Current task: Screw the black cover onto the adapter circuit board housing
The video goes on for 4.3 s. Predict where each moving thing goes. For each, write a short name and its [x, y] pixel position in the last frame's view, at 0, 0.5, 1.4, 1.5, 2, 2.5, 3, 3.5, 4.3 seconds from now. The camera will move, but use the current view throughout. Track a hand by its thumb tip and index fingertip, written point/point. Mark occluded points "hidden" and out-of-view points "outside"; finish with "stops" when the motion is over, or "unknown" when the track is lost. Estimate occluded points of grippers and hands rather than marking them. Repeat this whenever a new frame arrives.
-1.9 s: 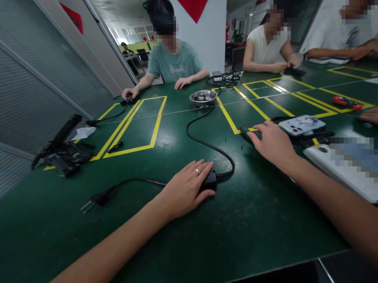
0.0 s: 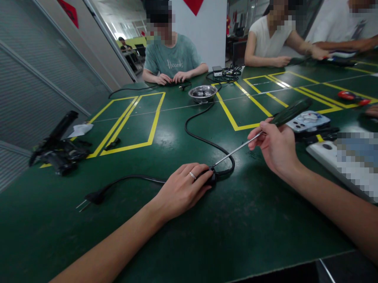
green-handled screwdriver: [266, 129] [267, 130] [269, 129] [269, 129] [268, 126] [265, 126] [266, 125] [306, 106] [307, 108]
left hand: [208, 186]/[213, 173] [208, 186]/[213, 173] [208, 186]/[214, 173] [209, 186]/[214, 172] [208, 186]/[212, 172] [208, 186]/[213, 173] [208, 186]/[213, 172] [206, 187]/[212, 171] [190, 183]/[199, 174]
right hand: [260, 122]/[264, 125] [260, 122]/[264, 127] [259, 124]/[263, 127] [261, 123]/[264, 126] [261, 120]/[256, 124] [261, 119]/[255, 123] [260, 120]/[256, 121] [300, 99]/[296, 105] [299, 101]/[293, 108]

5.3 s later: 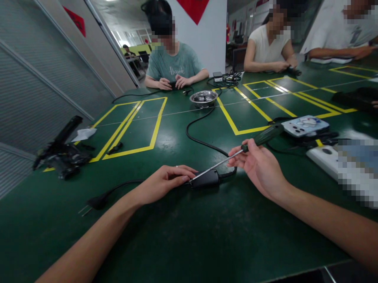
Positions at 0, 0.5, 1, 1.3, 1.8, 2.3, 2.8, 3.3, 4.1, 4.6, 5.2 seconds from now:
green-handled screwdriver: [244, 149] [244, 149] [246, 149] [247, 152] [250, 148] [246, 146] [246, 148] [266, 135] [250, 136] [252, 136] [268, 141]
black adapter cover: [205, 178] [205, 177] [205, 177] [205, 177] [205, 178] [205, 178] [205, 177] [206, 177] [133, 152] [132, 152] [200, 171]
black adapter bottom housing: [206, 186] [206, 186] [205, 186] [206, 186] [206, 186] [205, 186] [206, 186] [208, 186] [137, 158] [137, 158] [133, 159]
circuit board with black power cord: [220, 178] [221, 176] [220, 177] [220, 177] [221, 177] [221, 177] [221, 176] [220, 177] [144, 151] [144, 151] [134, 155]
left hand: [189, 177]/[199, 180] [192, 183]/[194, 185] [197, 191]/[198, 179] [199, 191]/[198, 181] [199, 190]/[198, 180] [196, 192]/[199, 179] [193, 180]/[198, 179] [207, 189]/[209, 168] [142, 156]/[137, 149] [138, 155]/[136, 146] [203, 183]/[201, 166]
right hand: [248, 139]/[244, 144] [247, 140]/[243, 146] [242, 147]/[240, 148] [247, 148]/[243, 143] [242, 147]/[242, 148] [246, 147]/[244, 141] [243, 149]/[244, 144] [258, 123]/[255, 130] [251, 140]/[257, 141] [251, 139]/[257, 139] [206, 179]/[202, 162]

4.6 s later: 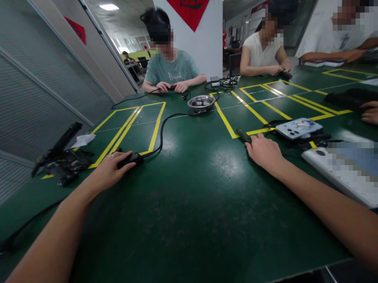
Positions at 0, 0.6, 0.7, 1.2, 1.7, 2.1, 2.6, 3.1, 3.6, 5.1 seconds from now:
green-handled screwdriver: [247, 140] [261, 145] stops
black adapter cover: [131, 158] [197, 175] [199, 176] [243, 141] [252, 135] [227, 142] [235, 143] stops
black adapter bottom housing: [135, 164] [131, 165] [131, 165] [131, 165] [131, 165] [131, 165] [125, 168] [202, 158] [207, 183] [204, 191]
circuit board with black power cord: [143, 156] [132, 162] [132, 162] [130, 162] [122, 160] [112, 153] [105, 151] [136, 149] [195, 174] [203, 183]
left hand: [136, 161]/[135, 152] [201, 187]/[198, 170] [204, 190]/[201, 173] [134, 165]/[129, 159] [131, 163]/[122, 157] [122, 157]/[108, 152] [115, 153]/[101, 150] [141, 153]/[133, 149] [193, 183]/[192, 172] [186, 189]/[189, 188]
right hand: [247, 142]/[253, 142] [203, 183]/[199, 167] [204, 183]/[201, 169] [249, 129]/[242, 134] [258, 125]/[246, 126] [225, 145]/[221, 137] [134, 170]/[130, 169] [207, 163]/[205, 165] [217, 185]/[210, 172] [224, 172]/[219, 166]

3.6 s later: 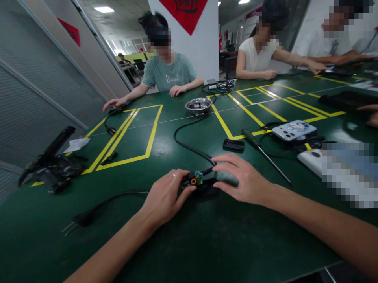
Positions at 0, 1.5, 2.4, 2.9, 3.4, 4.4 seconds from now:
green-handled screwdriver: [259, 149] [259, 149] [259, 149] [259, 149] [259, 149] [254, 142]
black adapter cover: [233, 145] [233, 145] [233, 138] [225, 160] [197, 186] [210, 185]
black adapter bottom housing: [206, 187] [204, 195] [203, 196] [203, 196] [198, 195] [211, 194]
circuit board with black power cord: [194, 178] [202, 188] [201, 188] [201, 189] [183, 191] [217, 186]
left hand: [192, 187]/[191, 176] [185, 193]/[188, 193] [185, 193]/[185, 192] [184, 194]/[186, 193] [185, 194]/[189, 195] [207, 199]/[213, 181]
right hand: [216, 189]/[209, 176] [222, 175]/[218, 169] [242, 143]/[236, 139] [226, 168]/[224, 151] [204, 193]/[198, 176] [252, 143]/[257, 145]

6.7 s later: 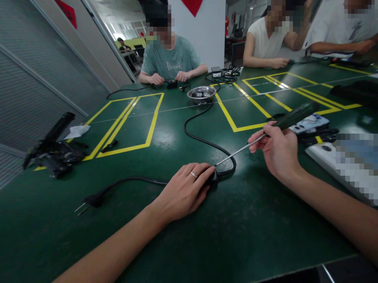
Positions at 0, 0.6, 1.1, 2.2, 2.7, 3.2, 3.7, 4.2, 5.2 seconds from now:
green-handled screwdriver: [272, 130] [268, 128] [268, 127] [278, 120] [306, 107] [311, 106] [246, 142] stops
left hand: [207, 186]/[215, 169] [207, 186]/[214, 173] [207, 186]/[214, 173] [207, 186]/[214, 172] [195, 191]/[200, 175] [195, 186]/[198, 173] [186, 172]/[194, 170] [187, 172]/[196, 172] [196, 183]/[200, 167]
right hand: [264, 126]/[265, 128] [260, 123]/[257, 129] [265, 121]/[259, 129] [279, 110]/[275, 117] [298, 103]/[295, 105] [306, 101]/[301, 105] [252, 132]/[245, 138] [252, 132]/[247, 136] [250, 136]/[245, 136]

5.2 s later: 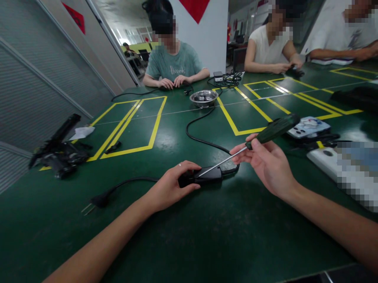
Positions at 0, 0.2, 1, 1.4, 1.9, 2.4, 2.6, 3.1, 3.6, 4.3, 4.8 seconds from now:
green-handled screwdriver: [249, 145] [250, 146] [249, 145] [251, 147] [250, 146] [250, 146] [251, 147] [265, 137] [257, 154] [260, 159] [270, 172]
black adapter cover: [208, 173] [208, 173] [209, 172] [208, 173] [208, 173] [208, 173] [208, 173] [209, 174] [203, 171] [132, 150] [141, 147]
black adapter bottom housing: [209, 182] [209, 181] [209, 181] [209, 181] [209, 181] [210, 182] [210, 182] [210, 182] [205, 179] [137, 154] [145, 152]
circuit board with black power cord: [223, 173] [224, 173] [223, 172] [223, 173] [224, 173] [224, 173] [224, 173] [224, 173] [214, 170] [145, 147] [155, 144]
left hand: [199, 186]/[203, 170] [199, 186]/[203, 171] [200, 186]/[203, 171] [199, 186]/[203, 170] [199, 185]/[203, 170] [199, 186]/[203, 171] [199, 186]/[203, 171] [200, 187]/[203, 171] [196, 181]/[205, 164] [138, 153]/[138, 144] [147, 152]/[145, 141]
right hand: [252, 140]/[248, 140] [247, 145]/[243, 145] [258, 137]/[249, 134] [250, 139]/[247, 145] [252, 139]/[248, 143] [250, 142]/[248, 142] [252, 143]/[250, 138] [263, 123]/[260, 129] [250, 144]/[251, 145] [253, 146]/[257, 142] [248, 171]/[245, 146]

